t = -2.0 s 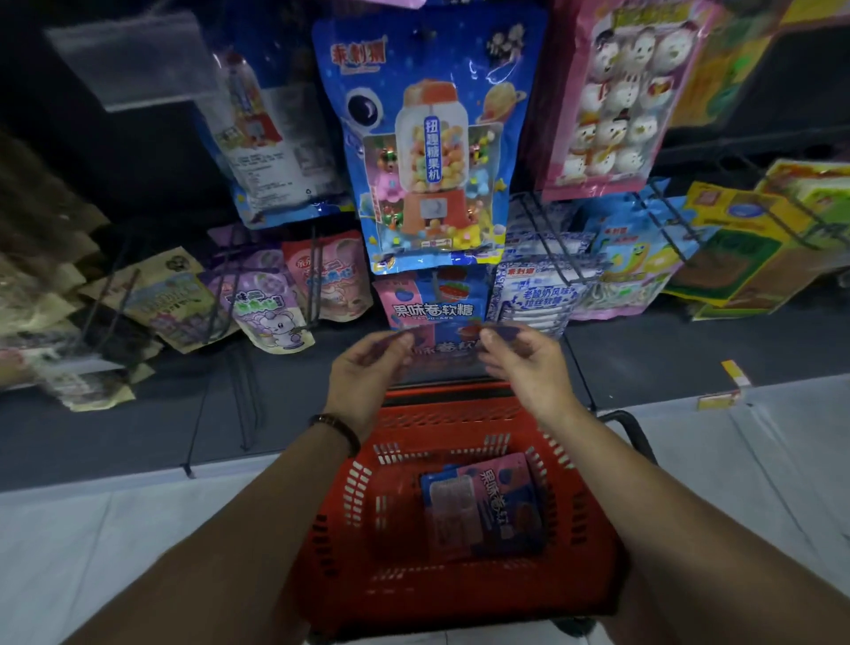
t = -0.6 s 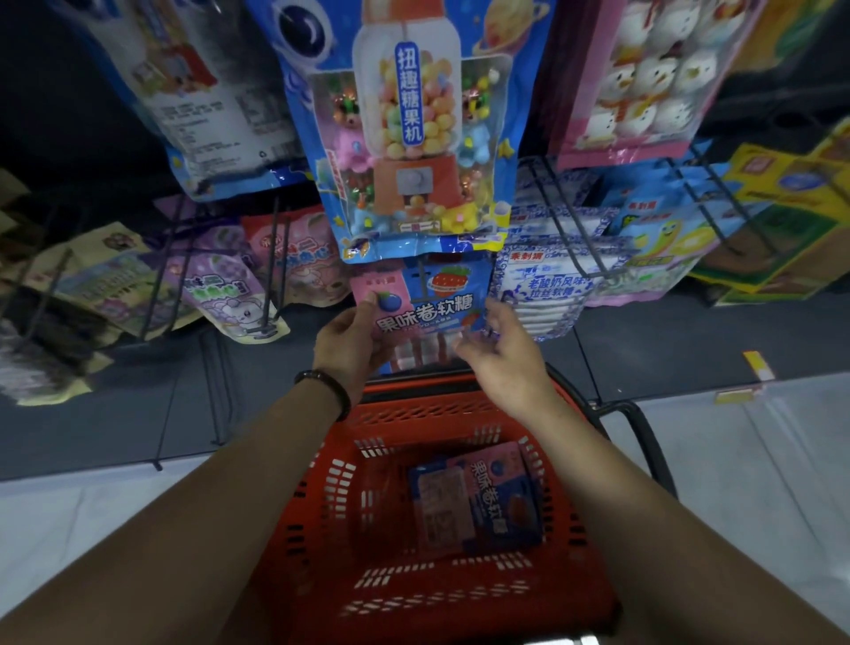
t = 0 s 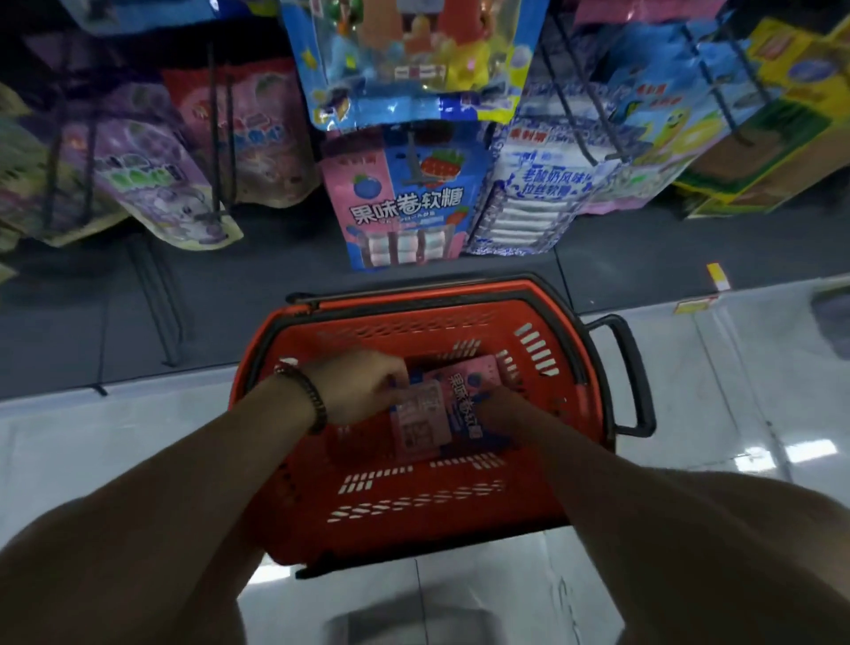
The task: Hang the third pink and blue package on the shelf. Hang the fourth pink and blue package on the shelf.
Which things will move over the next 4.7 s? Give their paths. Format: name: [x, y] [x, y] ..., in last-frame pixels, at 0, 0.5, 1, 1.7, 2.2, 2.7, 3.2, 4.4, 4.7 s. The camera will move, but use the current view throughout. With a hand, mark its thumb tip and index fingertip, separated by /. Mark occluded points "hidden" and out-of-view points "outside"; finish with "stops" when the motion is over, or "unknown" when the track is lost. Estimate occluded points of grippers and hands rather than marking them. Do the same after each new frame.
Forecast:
pink and blue candy package: [448, 410] [439, 404] [414, 398] [398, 394] [406, 379] [443, 389] [418, 362] [424, 241] [420, 211]
left hand: [406, 392]/[406, 385] [389, 407]/[393, 387] [373, 423]/[366, 355] [352, 397]/[367, 386] [444, 440]/[411, 348] [390, 407]/[392, 356] [363, 383]/[355, 349] [360, 227]/[374, 222] [364, 196]/[372, 193]
right hand: [471, 406]/[483, 401] [463, 418]/[476, 419] [441, 412]/[423, 396] [460, 404]/[445, 380] [433, 378]/[411, 371] [428, 362]/[423, 356] [468, 338]/[473, 306] [477, 211]/[470, 210] [482, 176]/[472, 178]

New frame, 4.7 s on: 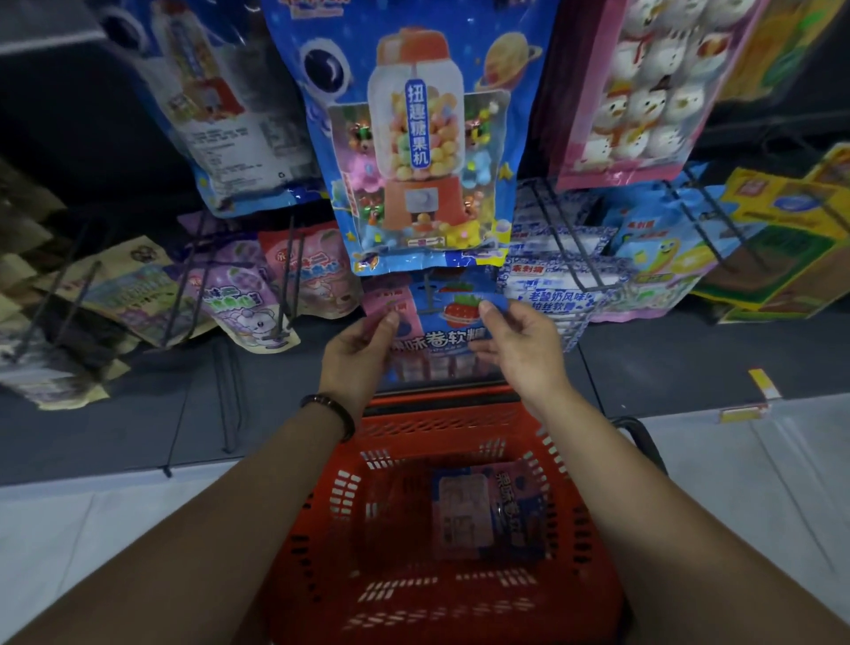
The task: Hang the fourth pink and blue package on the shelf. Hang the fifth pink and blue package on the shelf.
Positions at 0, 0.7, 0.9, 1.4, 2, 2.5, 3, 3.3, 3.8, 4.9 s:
pink and blue candy package: [487, 512] [487, 512] [487, 512] [482, 511] [469, 509] [453, 519] [434, 514] [439, 497] [420, 478] [417, 455]
left hand: [390, 320]/[398, 316] [389, 295]/[375, 306] [391, 306]/[383, 335] [437, 501]/[435, 497] [439, 495]/[436, 486] [445, 497]/[439, 487] [415, 475]/[410, 474] [400, 501]/[400, 458] [377, 501]/[389, 474] [390, 498]/[398, 477]
right hand: [484, 304]/[477, 306] [472, 309]/[473, 297] [485, 334]/[489, 321] [506, 511]/[524, 502] [477, 508]/[526, 481] [468, 522]/[511, 489] [465, 521]/[465, 503] [460, 509]/[448, 505] [473, 503]/[479, 476] [472, 461]/[501, 410]

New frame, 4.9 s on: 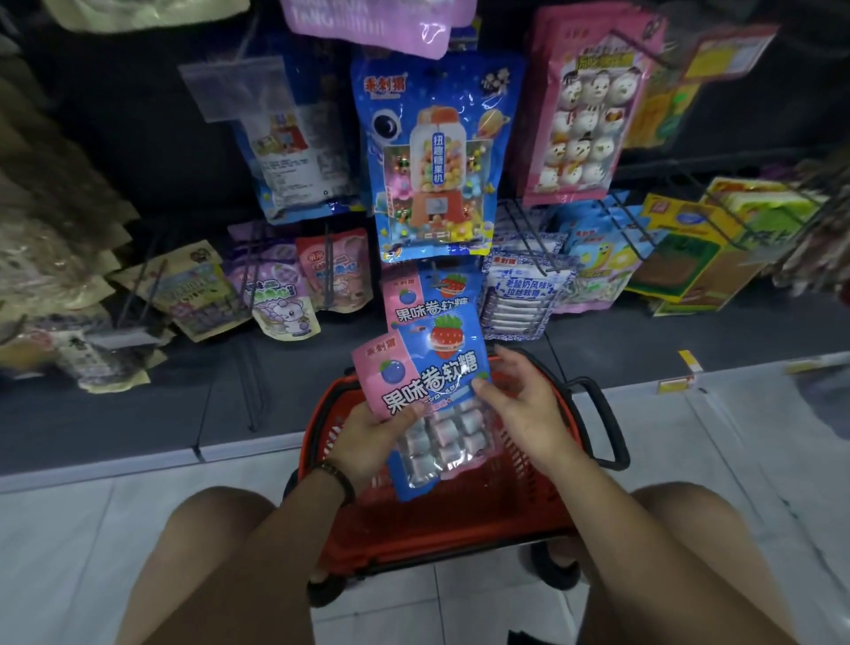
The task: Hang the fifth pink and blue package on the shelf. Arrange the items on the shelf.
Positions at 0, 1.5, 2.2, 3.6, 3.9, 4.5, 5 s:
pink and blue candy package: [428, 399] [436, 313] [433, 309] [429, 292] stops
white and blue yogurt candy pack: [523, 297] [523, 297] [523, 297] [521, 285] [530, 281] [529, 250] [524, 255]
left hand: [417, 408]/[422, 396] [404, 301]/[416, 307] [428, 331]/[414, 319] [486, 356]/[474, 325] [527, 339]/[526, 294] [527, 314]/[519, 262] [504, 374]/[495, 352]
right hand: [473, 381]/[491, 350] [469, 288]/[473, 311] [461, 326]/[476, 310] [501, 317]/[501, 308] [535, 292]/[538, 268] [525, 273]/[532, 255] [511, 329]/[515, 312]

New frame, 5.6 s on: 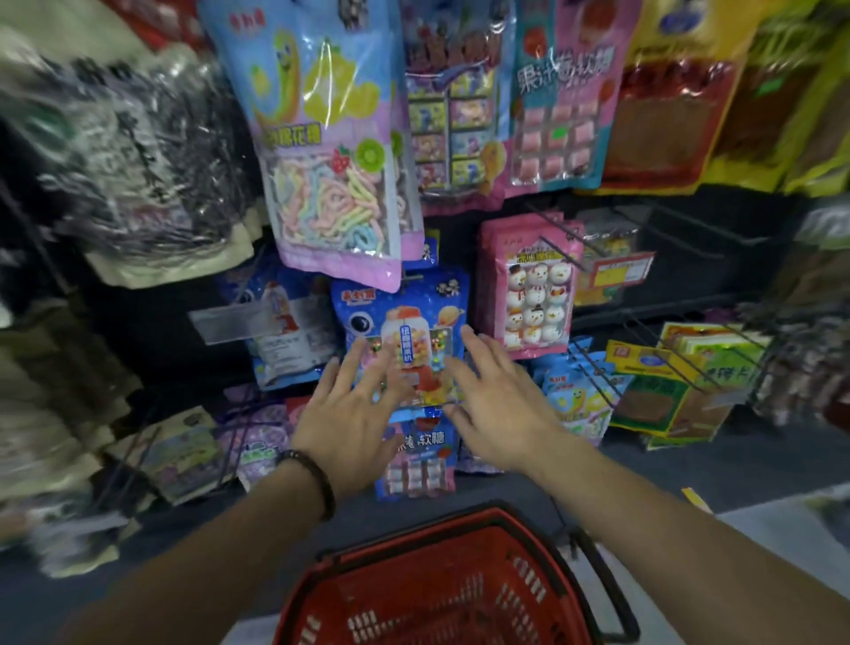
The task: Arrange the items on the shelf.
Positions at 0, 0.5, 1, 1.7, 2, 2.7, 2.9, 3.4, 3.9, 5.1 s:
blue and lilac marshmallow bag: [319, 133] [319, 133] [319, 133] [319, 133] [318, 129] [331, 143] [331, 139] [309, 123] [303, 113] [303, 113]
cream sunflower seed bag: [126, 146] [126, 146] [126, 146] [126, 146] [126, 146] [126, 146] [126, 146] [126, 146] [123, 150] [70, 80]
left hand: [405, 436]/[411, 375] [367, 379]/[399, 325] [377, 379]/[400, 320] [279, 336]/[297, 286] [260, 226]/[304, 128] [283, 192]/[326, 105] [294, 196]/[330, 102] [257, 240]/[287, 155] [96, 243]/[119, 132] outside
right hand: [447, 401]/[446, 348] [434, 361]/[418, 315] [437, 351]/[419, 303] [390, 298]/[346, 231] [361, 213]/[303, 107] [394, 164]/[352, 100] [401, 167]/[355, 97] [388, 169]/[351, 108] [203, 197]/[144, 113] [8, 183]/outside

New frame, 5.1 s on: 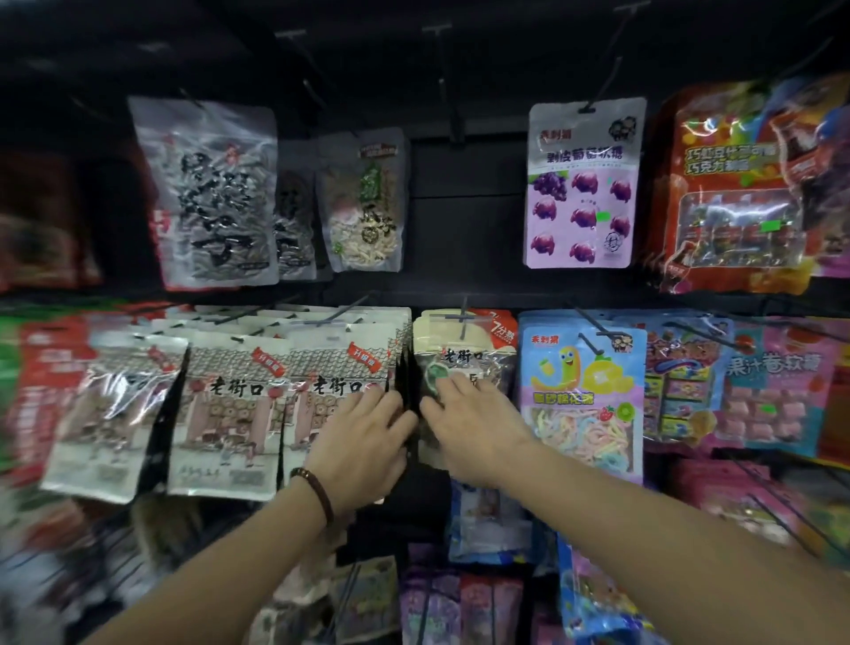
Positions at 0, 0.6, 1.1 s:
left hand: [403, 453]/[399, 427] [345, 475]/[332, 361] [337, 460]/[340, 362]
right hand: [442, 444]/[436, 409] [361, 474]/[349, 367] [361, 446]/[355, 366]

